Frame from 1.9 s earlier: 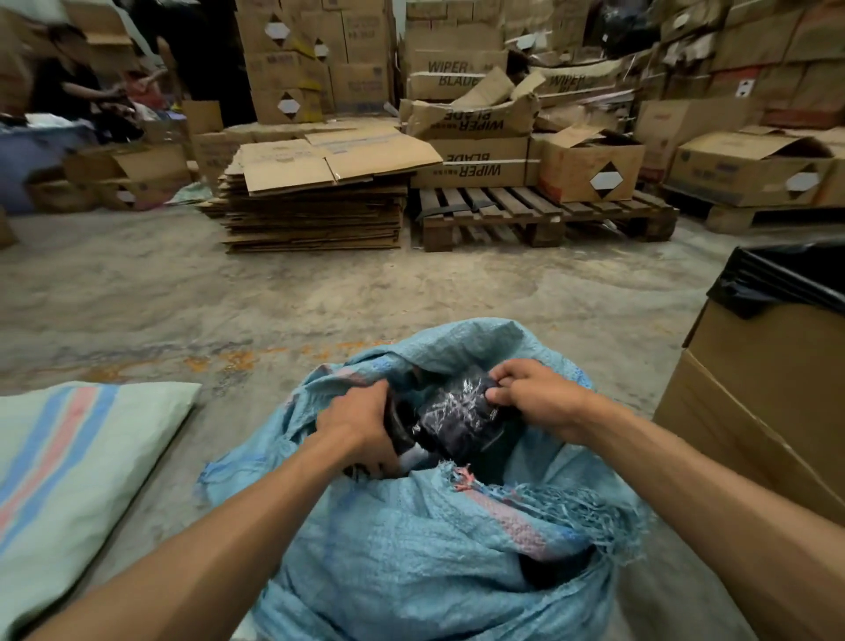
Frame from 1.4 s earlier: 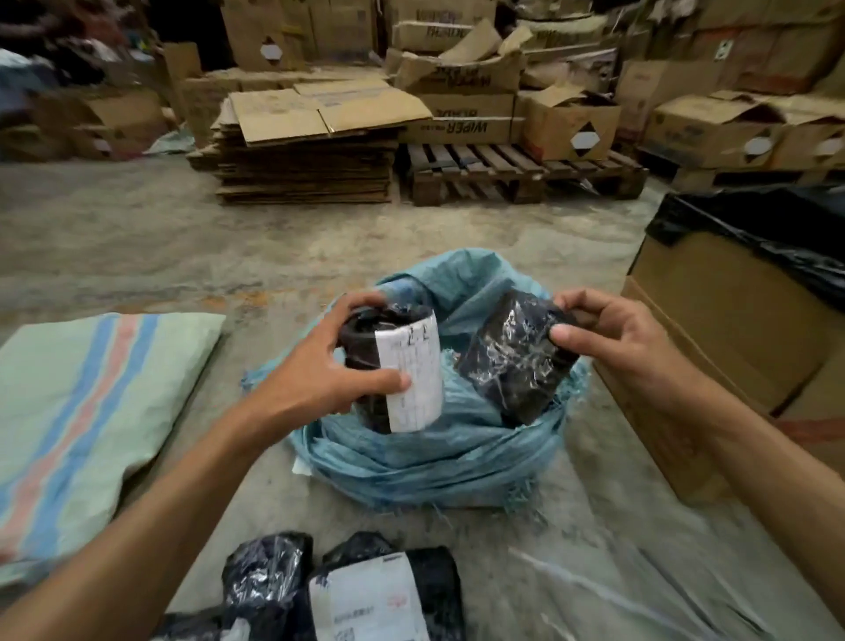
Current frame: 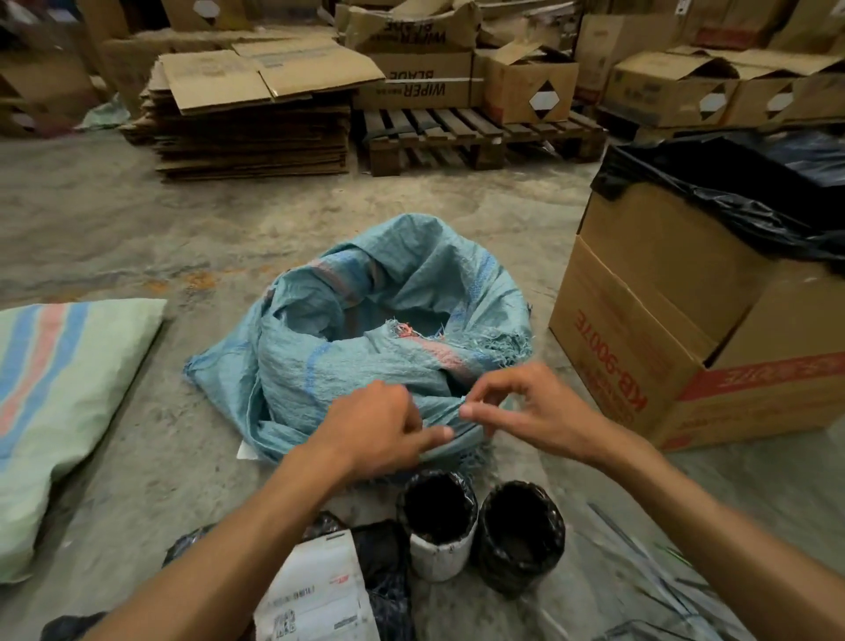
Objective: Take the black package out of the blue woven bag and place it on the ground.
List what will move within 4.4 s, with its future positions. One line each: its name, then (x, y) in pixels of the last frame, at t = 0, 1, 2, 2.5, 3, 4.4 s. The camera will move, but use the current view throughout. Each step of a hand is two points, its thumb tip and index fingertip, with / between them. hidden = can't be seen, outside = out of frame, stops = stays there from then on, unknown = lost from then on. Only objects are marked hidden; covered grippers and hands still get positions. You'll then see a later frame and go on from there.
short black cylindrical package: hidden (351, 413) (341, 320) (316, 322) (253, 333) outside
short black cylindrical package with white label: hidden hidden hidden hidden (399, 274) outside
left hand: (456, 429)/(392, 439) (348, 418)/(363, 401) (374, 335)/(301, 317) (351, 333)/(285, 323) (274, 318)/(263, 304) outside/(475, 561)
right hand: (458, 411)/(464, 417) (419, 394)/(412, 397) (397, 353)/(415, 357) (391, 380)/(388, 386) (393, 286)/(410, 267) outside/(588, 637)

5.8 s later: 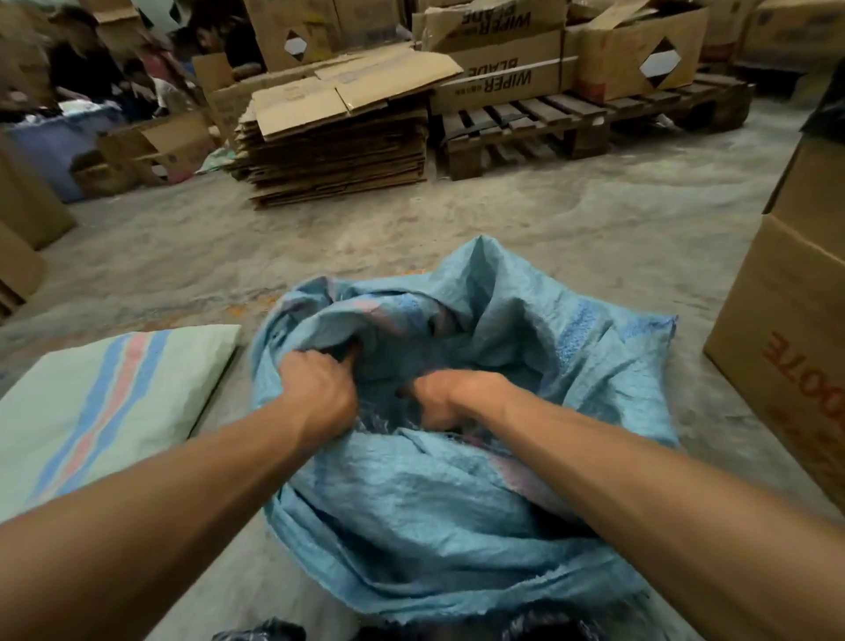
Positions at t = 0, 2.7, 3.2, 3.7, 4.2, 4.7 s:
blue woven bag: (462, 443) (437, 449) (437, 449) (427, 437) (433, 429) (456, 436)
tall black cylindrical package with white label: hidden (525, 378) (425, 396) (423, 448) (419, 446) (420, 424)
left hand: (345, 377)/(364, 336) (442, 420)/(433, 403) (428, 424)/(422, 337) (379, 432)/(419, 393) (378, 435)/(417, 394) (412, 434)/(408, 387)
right hand: (421, 415)/(407, 403) (549, 378)/(492, 338) (495, 360)/(470, 343) (523, 358)/(526, 326) (558, 319)/(563, 296) (570, 338)/(575, 305)

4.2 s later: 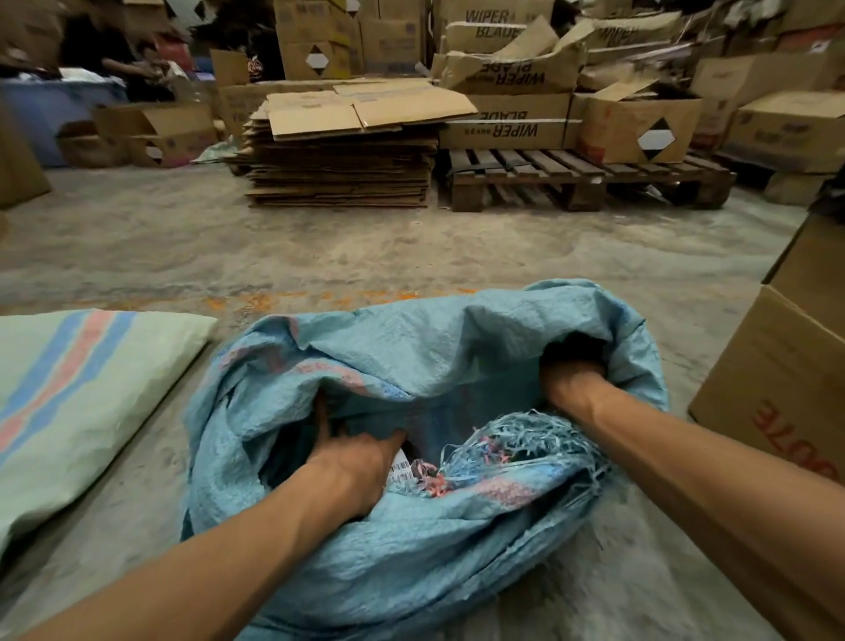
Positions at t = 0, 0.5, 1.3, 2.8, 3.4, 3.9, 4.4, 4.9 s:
blue woven bag: (416, 456) (441, 466) (428, 447) (418, 461) stops
tall black cylindrical package with white label: (400, 472) (404, 448) (399, 341) (459, 317) hidden hidden hidden hidden
tall black cylindrical package with white label: hidden hidden (495, 451) (615, 292) hidden hidden hidden hidden
left hand: (358, 455)/(404, 415) (395, 458)/(396, 407) (428, 381)/(421, 258) (534, 282)/(471, 304) unknown
right hand: (556, 357)/(562, 335) (565, 378)/(572, 345) (493, 431)/(481, 429) (677, 270)/(647, 226) (782, 517)/(697, 483) unknown

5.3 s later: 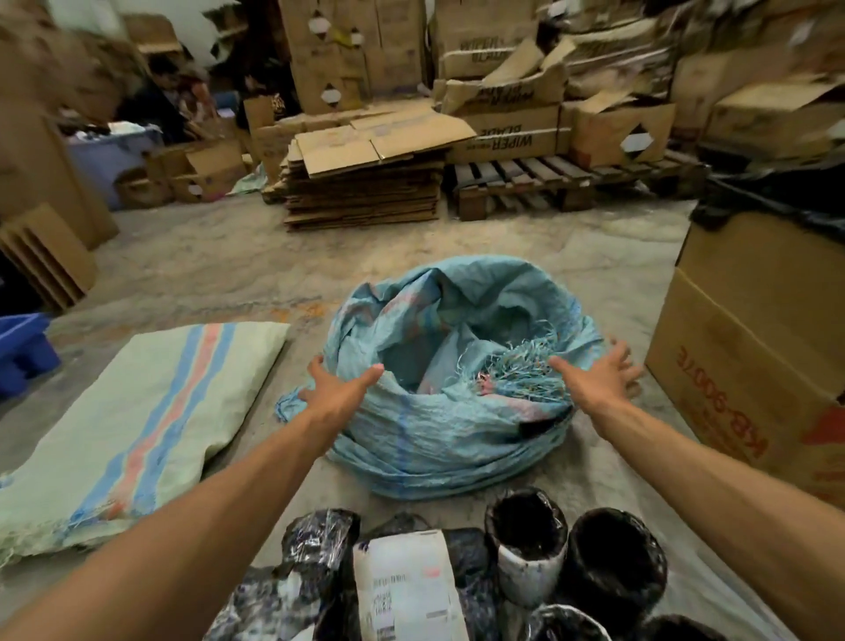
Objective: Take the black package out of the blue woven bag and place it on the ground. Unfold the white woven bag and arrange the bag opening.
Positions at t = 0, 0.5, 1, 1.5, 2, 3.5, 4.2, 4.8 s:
blue woven bag: (449, 377) (482, 375) (595, 363) (43, 217) stops
white striped woven bag: (145, 423) (145, 423) (145, 423) (145, 423) (145, 423) (126, 425) (130, 389) (108, 397)
left hand: (385, 364)/(317, 357) (448, 389)/(453, 355) (529, 385)/(515, 354) (411, 358)/(392, 334) (95, 499)/(110, 469) outside outside outside
right hand: (544, 359)/(609, 344) (576, 389)/(575, 372) (619, 401)/(627, 378) (501, 365)/(514, 321) (140, 482)/(161, 406) (86, 257)/(101, 272) (75, 165)/(105, 190) (74, 264)/(127, 195)

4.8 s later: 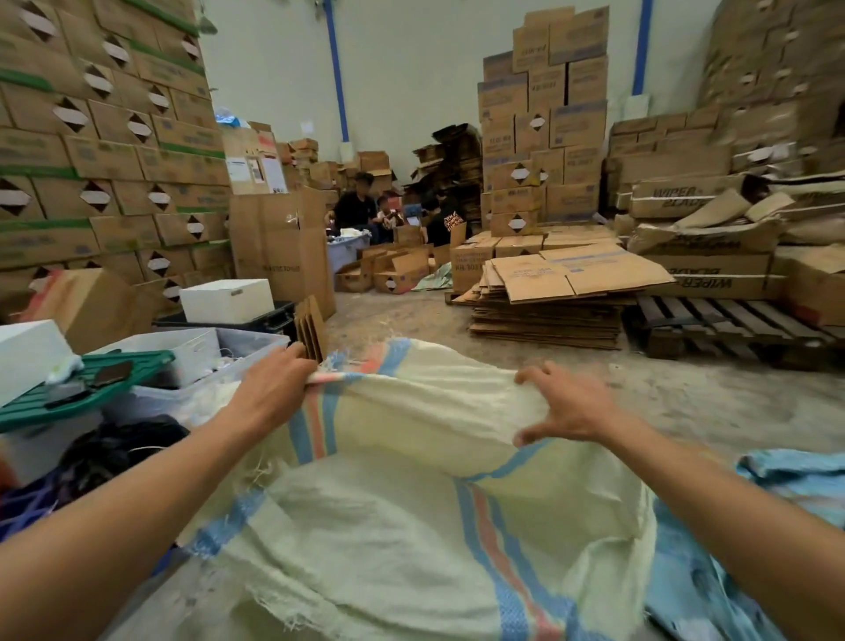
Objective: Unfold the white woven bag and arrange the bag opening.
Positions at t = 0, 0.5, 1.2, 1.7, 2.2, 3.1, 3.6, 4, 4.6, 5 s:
white striped woven bag: (429, 496) (430, 555) (442, 544) (426, 551) (399, 513) (426, 476) (406, 468) (422, 490) (416, 401) (438, 354)
left hand: (311, 382)/(311, 381) (338, 410)/(342, 424) (335, 399)/(330, 388) (332, 431)/(342, 427) (317, 424)/(329, 401) (306, 362)/(321, 360) (314, 339)/(338, 362) (311, 398)/(297, 378) (313, 270)/(303, 268) (300, 284)/(296, 272)
right hand: (510, 438)/(519, 384) (541, 457)/(528, 462) (558, 438)/(557, 423) (550, 445)/(529, 433) (548, 443)/(546, 411) (582, 416)/(562, 415) (597, 391)/(591, 390) (563, 401)/(573, 388) (614, 344)/(611, 324) (612, 337)/(602, 316)

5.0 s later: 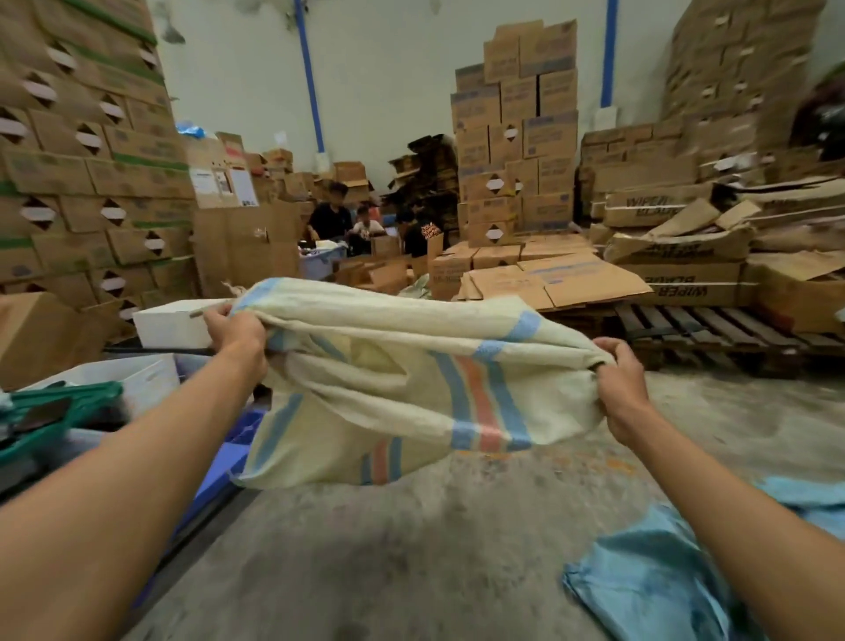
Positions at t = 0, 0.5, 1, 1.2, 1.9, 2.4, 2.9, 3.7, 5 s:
white striped woven bag: (409, 383) (425, 555) (430, 620) (436, 638) (430, 592) (423, 589) (425, 619) (385, 472) (416, 622)
left hand: (241, 318)/(236, 304) (302, 576)/(281, 543) (276, 532)/(270, 550) (284, 540)/(298, 561) (263, 559)/(263, 535) (271, 474)/(288, 481) (246, 570)/(277, 525) (266, 327)/(278, 347) (234, 557)/(257, 547)
right hand: (596, 369)/(585, 345) (599, 481)/(579, 483) (571, 573)/(556, 560) (551, 568)/(554, 588) (597, 512)/(586, 521) (547, 523)/(534, 510) (594, 495)/(575, 503) (524, 471)/(524, 446) (583, 544)/(567, 538)

